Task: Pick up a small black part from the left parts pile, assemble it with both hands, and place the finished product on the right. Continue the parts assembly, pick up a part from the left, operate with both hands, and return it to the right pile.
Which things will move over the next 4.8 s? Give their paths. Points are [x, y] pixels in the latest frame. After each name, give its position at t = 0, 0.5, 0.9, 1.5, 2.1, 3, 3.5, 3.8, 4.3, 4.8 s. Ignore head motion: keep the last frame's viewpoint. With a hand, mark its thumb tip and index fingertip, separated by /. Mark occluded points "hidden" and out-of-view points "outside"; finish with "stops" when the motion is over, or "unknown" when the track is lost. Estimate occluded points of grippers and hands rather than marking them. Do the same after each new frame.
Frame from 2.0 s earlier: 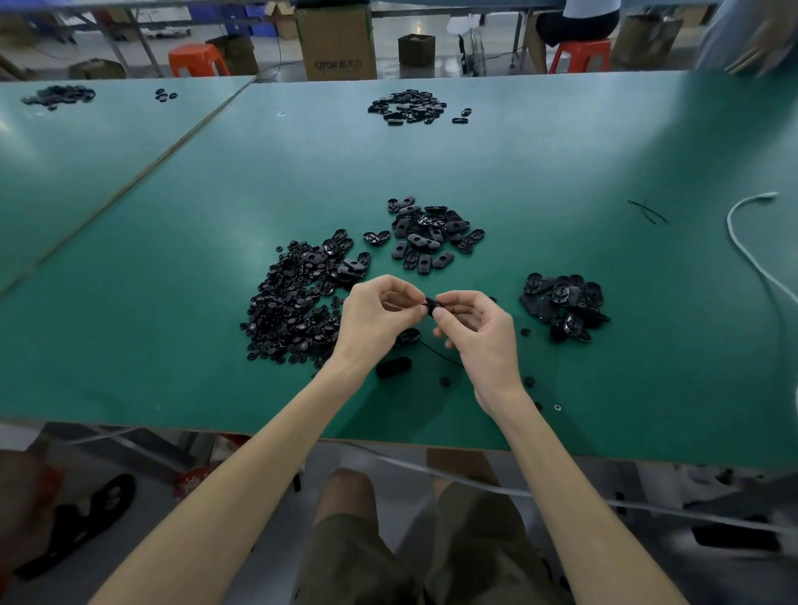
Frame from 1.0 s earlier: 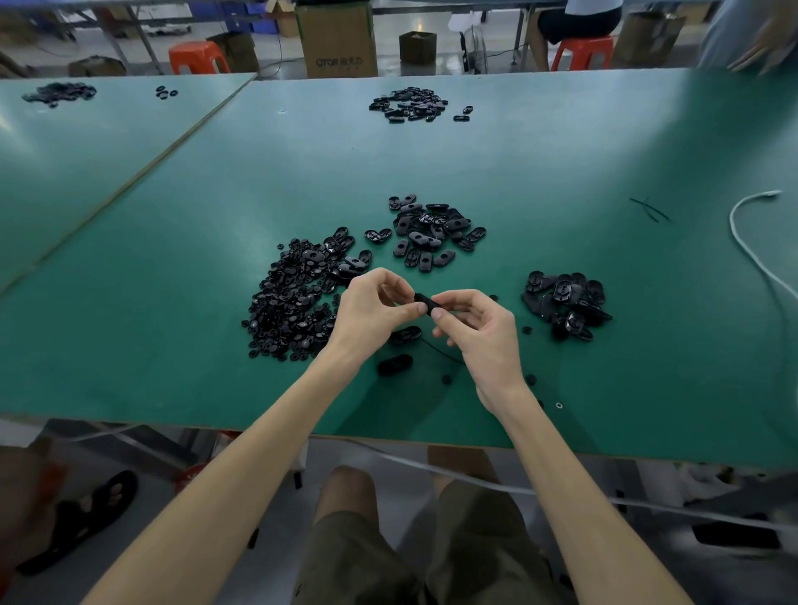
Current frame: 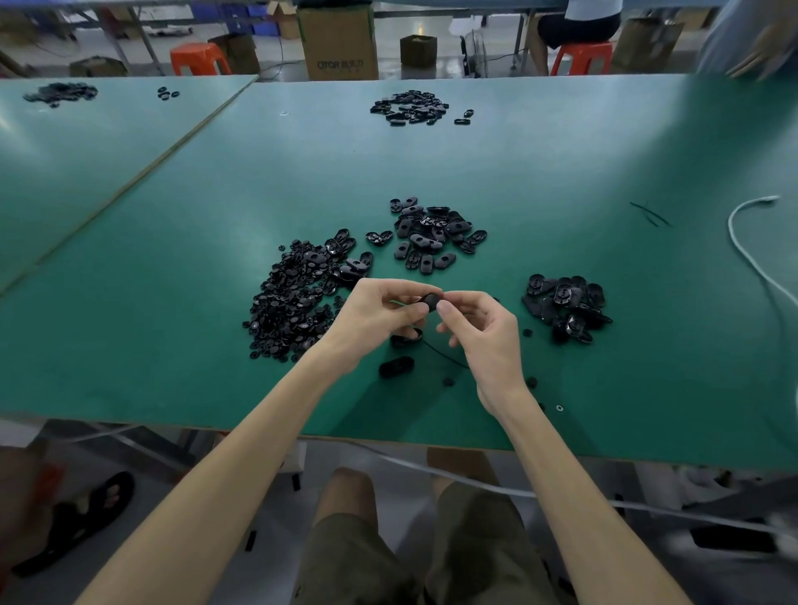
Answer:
black oval plastic shell: [430, 302] [429, 302] [431, 305] [433, 306] [454, 281] hidden hidden hidden hidden hidden
black oval plastic shell: [428, 264] [428, 264] [428, 264] [428, 264] [427, 263] [426, 261] [419, 305] [413, 312] [437, 310] [436, 312]
left hand: [425, 311]/[437, 292] [422, 310]/[433, 296] [420, 314]/[437, 302] [428, 313]/[433, 299] [442, 291]/[453, 277] [421, 275]/[435, 263] [432, 314]/[425, 295] [427, 320]/[404, 304] [388, 295]/[390, 288] [353, 308]/[350, 304]
right hand: [441, 306]/[443, 300] [438, 307]/[440, 311] [438, 307]/[440, 314] [442, 303]/[443, 313] [462, 294]/[455, 298] [457, 311]/[449, 300] [458, 310]/[451, 301] [457, 311]/[451, 302] [447, 307]/[444, 304] [448, 310]/[444, 302]

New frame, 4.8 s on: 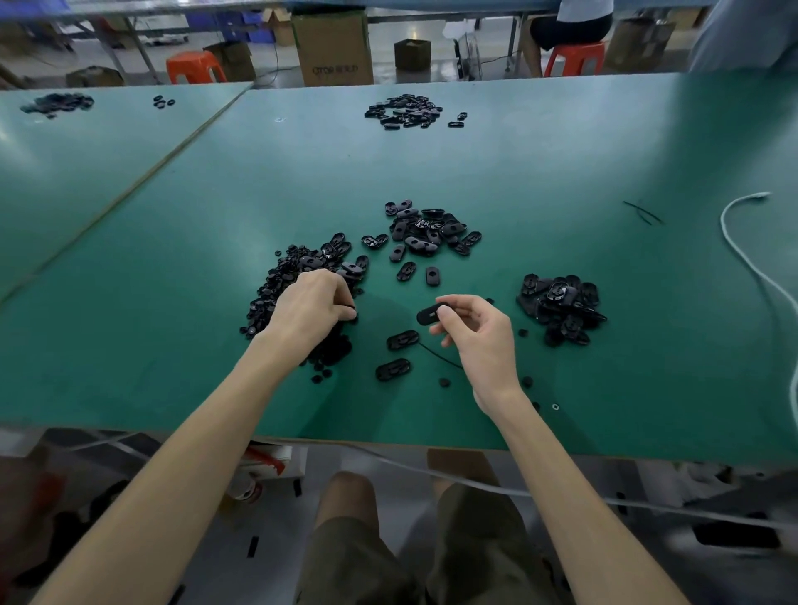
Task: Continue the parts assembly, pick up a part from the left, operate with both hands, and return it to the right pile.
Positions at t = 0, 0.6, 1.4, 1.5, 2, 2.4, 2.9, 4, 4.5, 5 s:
left hand: [349, 312]/[346, 308] [408, 301]/[417, 301] [420, 304]/[417, 295] [420, 304]/[417, 297] [421, 306]/[420, 297] [421, 305]/[416, 301] [423, 305]/[417, 305] [424, 308]/[430, 299] [420, 318]/[432, 310] [425, 319]/[432, 308]

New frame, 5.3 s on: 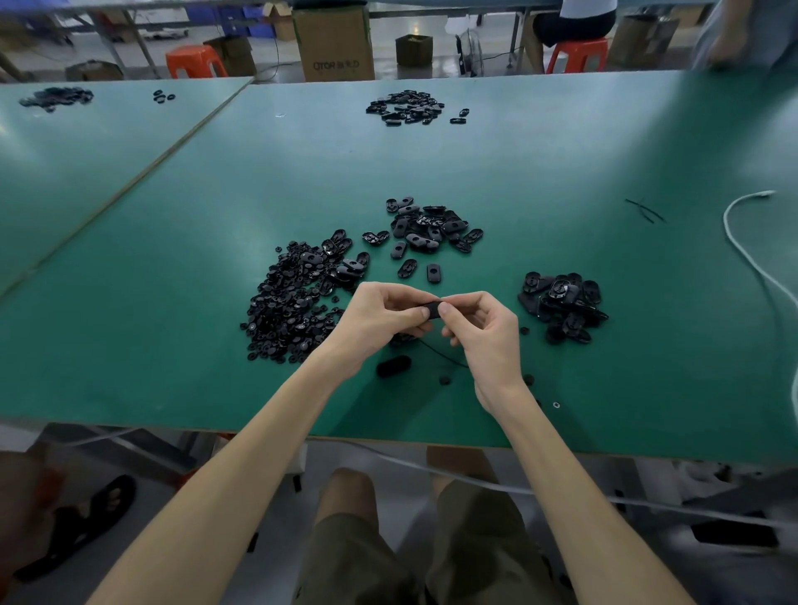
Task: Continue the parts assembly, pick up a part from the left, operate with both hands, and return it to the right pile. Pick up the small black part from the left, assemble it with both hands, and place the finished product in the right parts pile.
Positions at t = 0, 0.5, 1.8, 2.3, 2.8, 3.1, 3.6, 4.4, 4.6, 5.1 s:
black oval plastic shell: [431, 309] [433, 299] [527, 326] stops
black oval plastic shell: [434, 273] [434, 273] [428, 285] [439, 299] [433, 310] [433, 311] [434, 311] [434, 303] [434, 301] [422, 299]
left hand: [422, 315]/[432, 304] [421, 304]/[431, 295] [434, 286]/[435, 276] [441, 305]/[429, 297] [384, 297]/[387, 294] [351, 311]/[349, 311] [352, 299]/[352, 300] [411, 296]/[409, 291] [411, 294]/[410, 288] [411, 299]/[410, 296]

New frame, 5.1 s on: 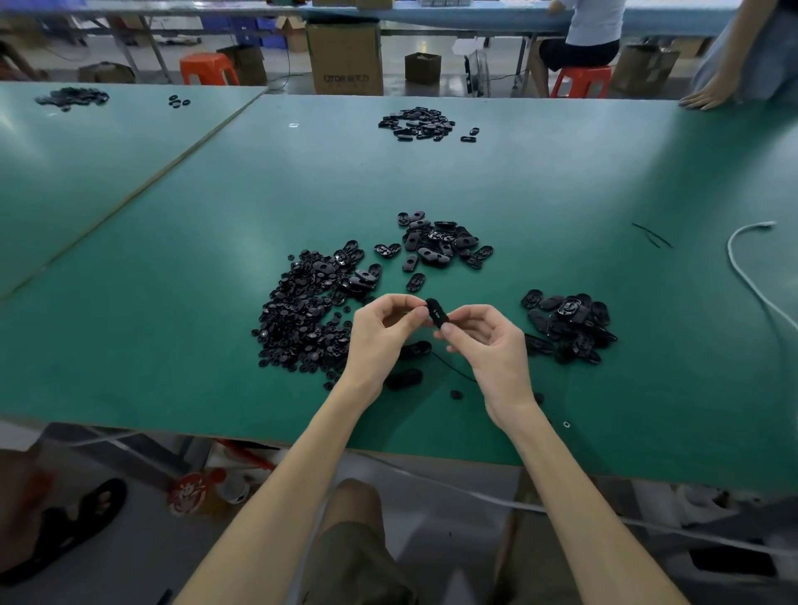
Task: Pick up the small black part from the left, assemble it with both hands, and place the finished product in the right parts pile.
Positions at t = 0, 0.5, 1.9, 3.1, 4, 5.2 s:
left hand: [426, 313]/[424, 309] [428, 312]/[425, 310] [437, 322]/[432, 320] [436, 315]/[442, 298] [441, 324]/[447, 306] [438, 327]/[445, 307]
right hand: [444, 329]/[451, 318] [437, 336]/[458, 310] [450, 326]/[453, 321] [428, 335]/[446, 336] [455, 319]/[453, 323] [453, 323]/[452, 325]

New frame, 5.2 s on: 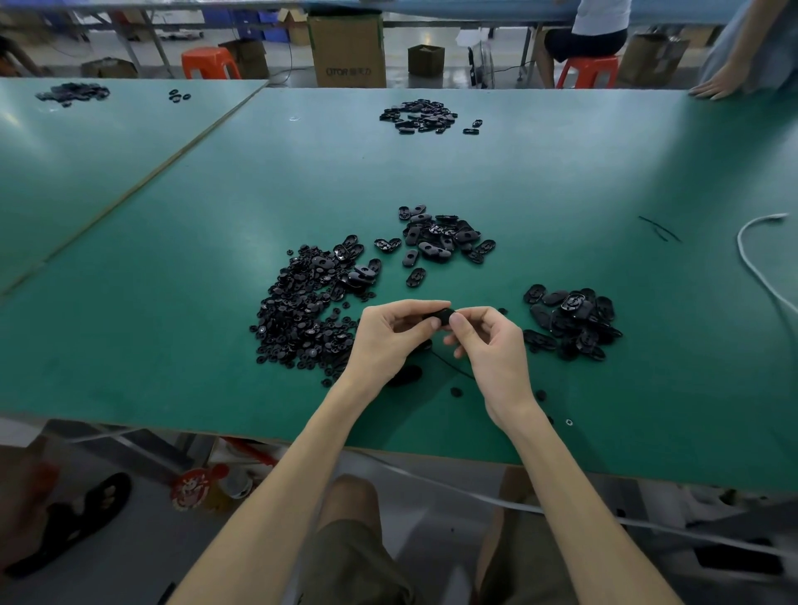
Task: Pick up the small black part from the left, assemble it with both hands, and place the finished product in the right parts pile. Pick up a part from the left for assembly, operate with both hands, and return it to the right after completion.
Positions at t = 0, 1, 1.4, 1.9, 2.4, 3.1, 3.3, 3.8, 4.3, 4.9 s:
black oval plastic shell: [443, 317] [557, 299] [570, 329] stops
black oval plastic shell: [420, 347] [420, 347] [420, 347] [422, 342] [466, 317] [458, 317] [455, 317] [449, 318] [460, 309] [457, 309]
small round black button: [503, 311] [503, 311] [503, 311] [503, 311] [504, 313] [505, 315] [486, 303] [435, 269] [440, 292] [448, 299]
left hand: [438, 324]/[445, 303] [535, 301]/[557, 282] [470, 285]/[480, 282] [422, 347]/[412, 333] [426, 279]/[451, 287] [494, 319]/[498, 312] [489, 301]/[485, 301] [434, 273]/[426, 275] [435, 293]/[433, 295] [445, 303]/[443, 300]
right hand: [454, 319]/[452, 321] [455, 342]/[457, 338] [450, 331]/[439, 334] [450, 329]/[440, 324] [463, 317]/[461, 311] [456, 333]/[446, 335] [452, 335]/[444, 337] [454, 326]/[454, 305] [461, 318]/[463, 305] [462, 320]/[460, 304]

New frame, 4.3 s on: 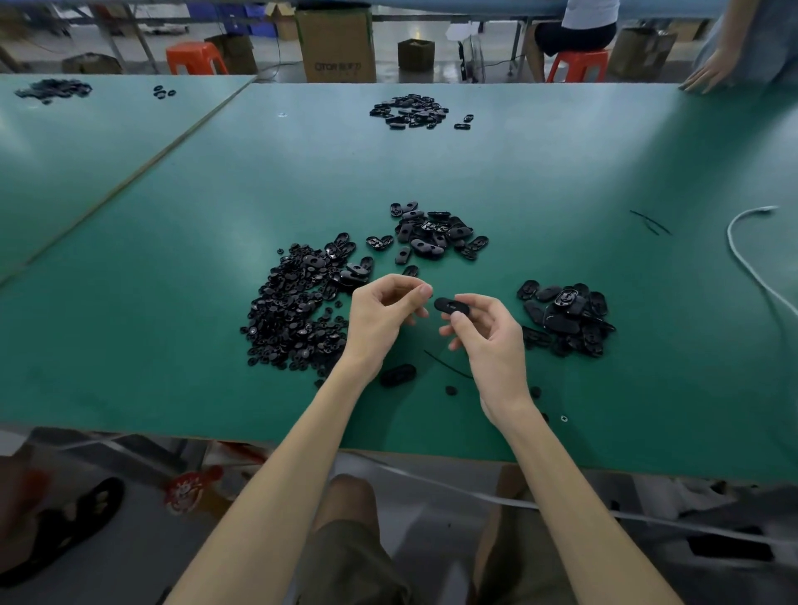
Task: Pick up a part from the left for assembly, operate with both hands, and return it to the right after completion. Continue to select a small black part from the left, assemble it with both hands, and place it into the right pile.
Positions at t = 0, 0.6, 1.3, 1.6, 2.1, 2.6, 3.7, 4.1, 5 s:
left hand: [427, 290]/[425, 292] [437, 300]/[435, 297] [443, 313]/[433, 301] [448, 316]/[440, 302] [443, 314]/[448, 302] [447, 316]/[451, 304] [434, 315]/[446, 305] [432, 318]/[444, 309] [437, 316]/[445, 300]

